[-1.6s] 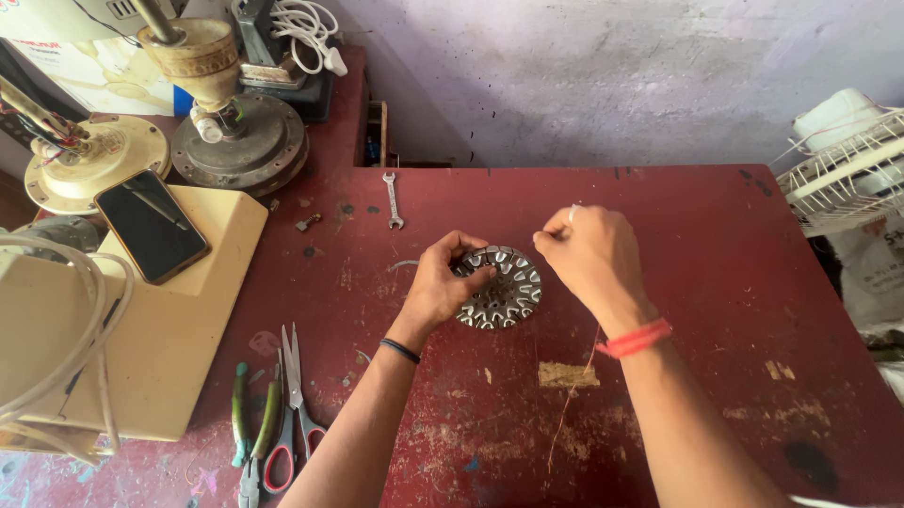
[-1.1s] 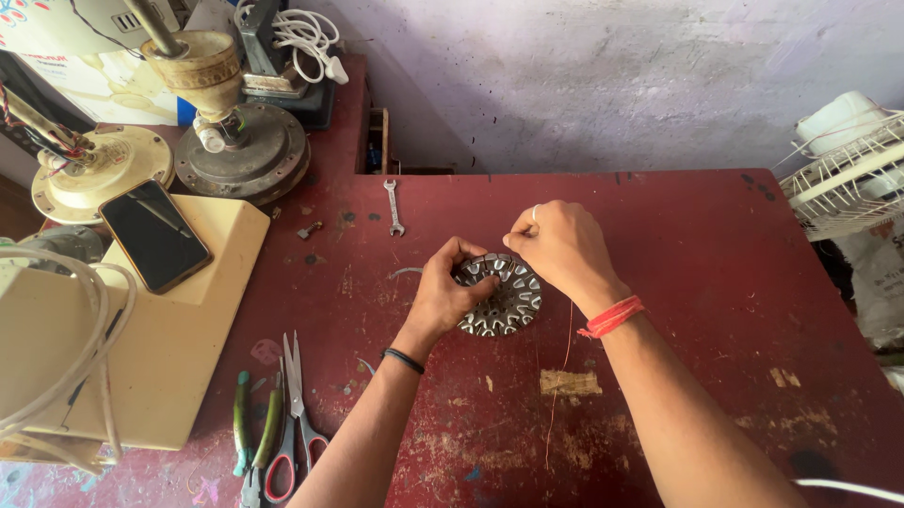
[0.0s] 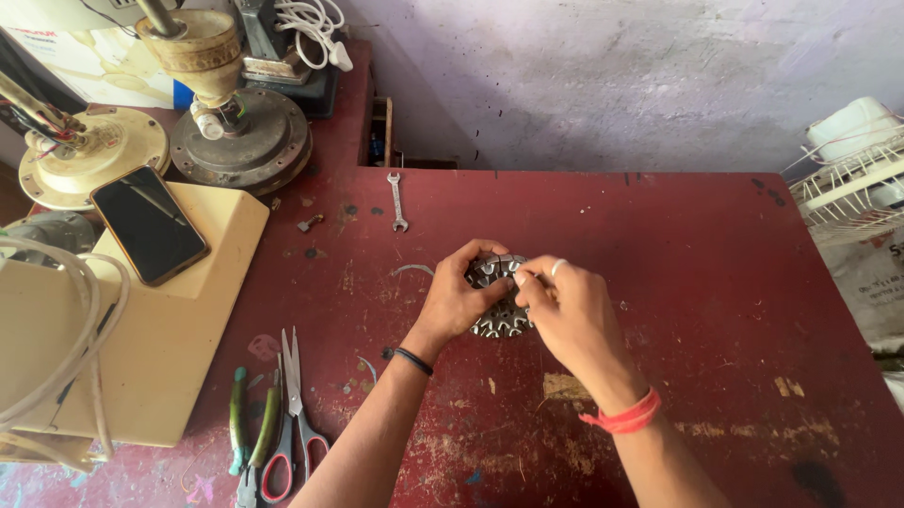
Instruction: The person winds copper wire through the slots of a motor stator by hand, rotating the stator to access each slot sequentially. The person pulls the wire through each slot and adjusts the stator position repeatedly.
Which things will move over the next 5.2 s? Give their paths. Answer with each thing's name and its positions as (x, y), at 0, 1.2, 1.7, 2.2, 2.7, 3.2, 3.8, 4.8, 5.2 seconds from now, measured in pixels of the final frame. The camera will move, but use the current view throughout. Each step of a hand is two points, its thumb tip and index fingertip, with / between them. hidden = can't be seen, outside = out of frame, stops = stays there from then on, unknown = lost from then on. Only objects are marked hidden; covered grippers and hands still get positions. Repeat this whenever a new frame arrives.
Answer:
thin copper wire: (525, 282) (500, 330) (488, 337) (539, 333) (543, 351) (524, 334) (500, 314) (507, 342) hidden
left hand: (509, 284)/(504, 257) (496, 282)/(494, 268) (497, 285)/(496, 267) (504, 279)/(495, 275) (497, 297)/(492, 269) (492, 289)/(469, 297) (482, 324)/(496, 314) (507, 377)/(516, 374) (495, 275)/(460, 237)
right hand: (524, 280)/(521, 273) (505, 329)/(509, 339) (492, 342)/(498, 348) (523, 279)/(543, 240) (507, 284)/(513, 256) (501, 283)/(506, 246) (505, 285)/(502, 262) (500, 281)/(512, 259) (508, 283)/(518, 263)

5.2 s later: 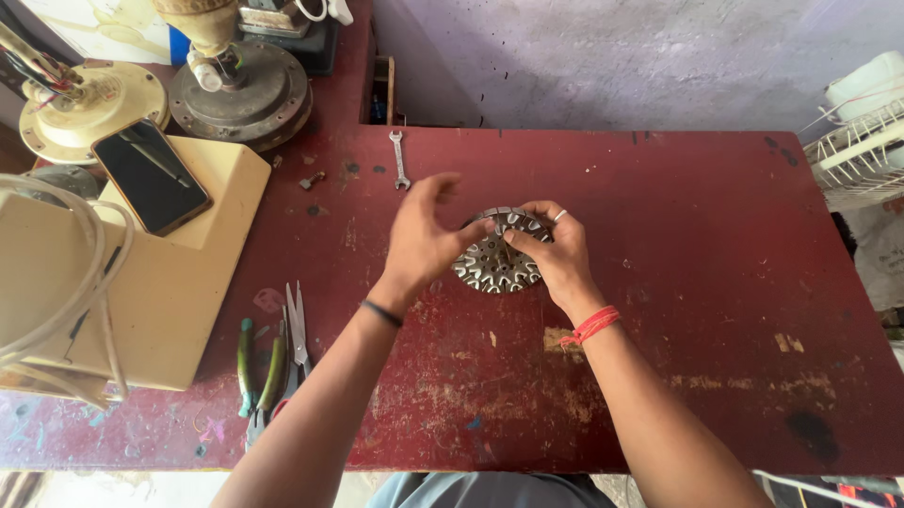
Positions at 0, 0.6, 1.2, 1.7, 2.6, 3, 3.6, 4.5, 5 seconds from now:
thin copper wire: hidden hidden (542, 296) (508, 316) (515, 308) (517, 305) (500, 318) (526, 334) (513, 337)
left hand: (494, 225)/(460, 188) (509, 231)/(506, 214) (507, 235)/(510, 215) (506, 235)/(511, 217) (508, 234)/(509, 219) (521, 234)/(504, 227) (518, 236)/(506, 234) (496, 227)/(499, 225) (494, 238)/(490, 215)
right hand: (508, 235)/(519, 216) (518, 236)/(523, 211) (551, 246)/(570, 234) (517, 352)/(507, 362) (539, 340)/(531, 378) (525, 339)/(518, 375) (492, 369)/(508, 404) (601, 333)/(598, 330) (499, 274)/(499, 260)

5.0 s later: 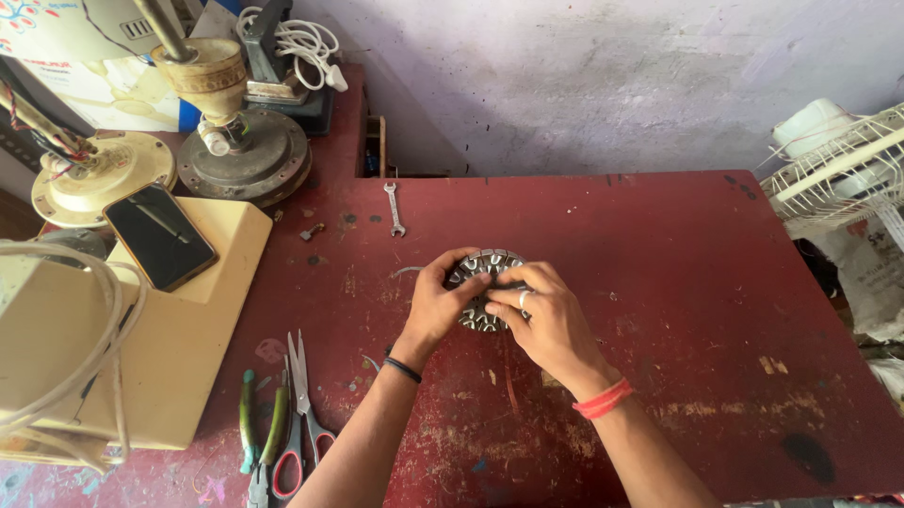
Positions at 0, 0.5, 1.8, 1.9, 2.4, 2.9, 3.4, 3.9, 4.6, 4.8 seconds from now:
thin copper wire: (508, 370) (543, 340) (515, 355) (530, 329) (526, 309) (537, 286) (514, 281) (495, 279) (481, 289) (478, 293)
left hand: (484, 277)/(478, 256) (491, 279)/(478, 260) (500, 283)/(484, 257) (501, 282)/(484, 259) (500, 279)/(481, 261) (501, 276)/(489, 237) (516, 242)/(504, 259) (495, 232)/(495, 250) (478, 243)/(483, 256) (474, 245)/(480, 256)
right hand: (491, 310)/(490, 298) (523, 282)/(519, 278) (508, 247)/(514, 249) (520, 250)/(520, 251) (523, 317)/(528, 309) (537, 287)/(532, 304) (516, 293)/(513, 308) (496, 297)/(495, 293) (480, 297)/(481, 294) (479, 300)/(479, 294)

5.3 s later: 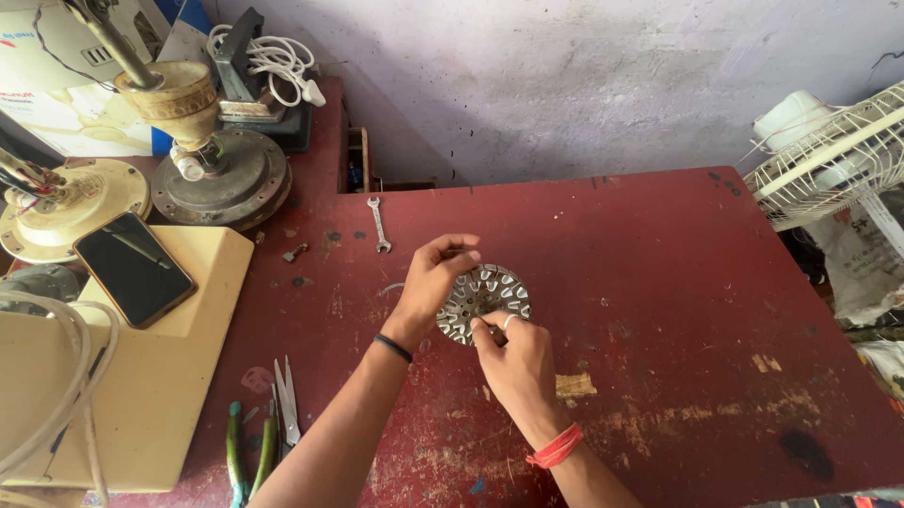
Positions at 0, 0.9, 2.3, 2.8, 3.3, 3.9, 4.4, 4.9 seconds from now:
thin copper wire: (475, 308) (472, 361) hidden hidden hidden hidden hidden (483, 331)
left hand: (475, 259)/(478, 246) (477, 297)/(476, 270) (486, 281)/(480, 265) (486, 279)/(478, 270) (476, 284)/(479, 266) (476, 287)/(475, 264) (483, 290)/(474, 261) (472, 326)/(431, 287)
right hand: (478, 322)/(477, 320) (475, 375)/(474, 377) (489, 495)/(489, 493) outside outside (489, 285)/(497, 248) (492, 286)/(495, 248) (479, 289)/(488, 252)

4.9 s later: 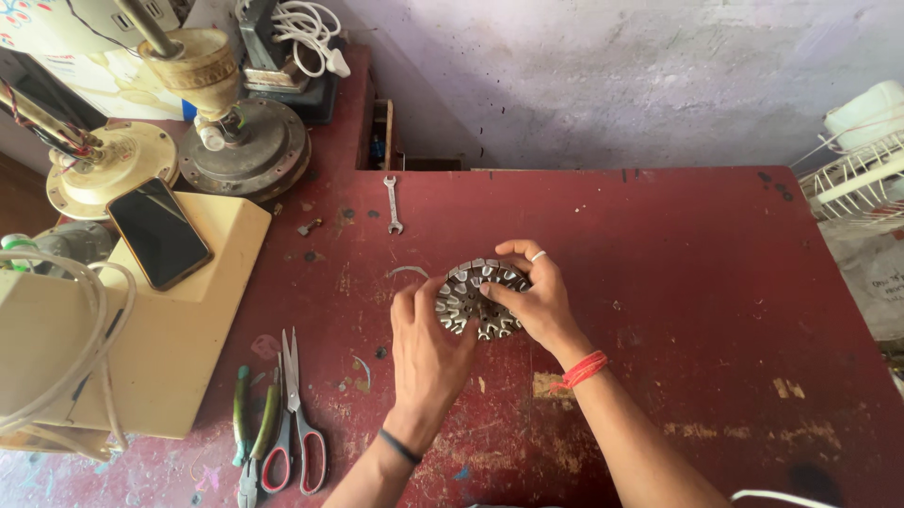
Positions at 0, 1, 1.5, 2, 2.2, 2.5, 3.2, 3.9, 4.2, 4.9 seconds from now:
thin copper wire: (483, 332) (477, 367) (478, 348) (479, 329) (480, 320) (477, 330) (466, 349) (453, 371) (460, 365) (471, 377)
left hand: (472, 326)/(434, 283) (451, 418)/(466, 419) outside (483, 291)/(490, 314) (478, 308)/(488, 308) (466, 333)/(480, 323) (458, 424)/(465, 416) (519, 303)/(520, 308) (484, 263)/(478, 283) (485, 265)/(479, 290)
right hand: (483, 289)/(496, 251) (486, 291)/(496, 261) (488, 294)/(506, 267) (489, 290)/(510, 261) (489, 290)/(508, 262) (489, 290)/(510, 263) (487, 292)/(509, 268) (504, 312)/(498, 285) (501, 299)/(498, 286) (507, 290)/(510, 265)

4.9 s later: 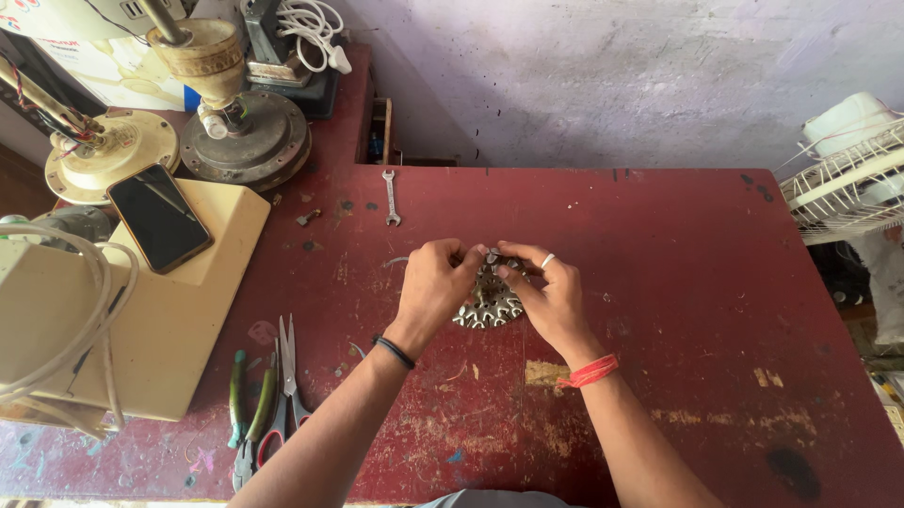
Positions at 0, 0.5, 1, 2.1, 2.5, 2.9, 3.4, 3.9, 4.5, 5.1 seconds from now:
thin copper wire: (463, 353) (469, 320) (471, 336) (464, 346) (456, 332) (453, 325) (452, 342) (451, 358) (450, 364) hidden
left hand: (479, 247)/(473, 271) (476, 289)/(481, 286) (476, 261)/(477, 263) (510, 290)/(509, 308) (474, 227)/(471, 233) (469, 229)/(462, 232) (466, 237)/(466, 240) (476, 265)/(467, 247) (478, 268)/(467, 267) (453, 247)/(461, 257)

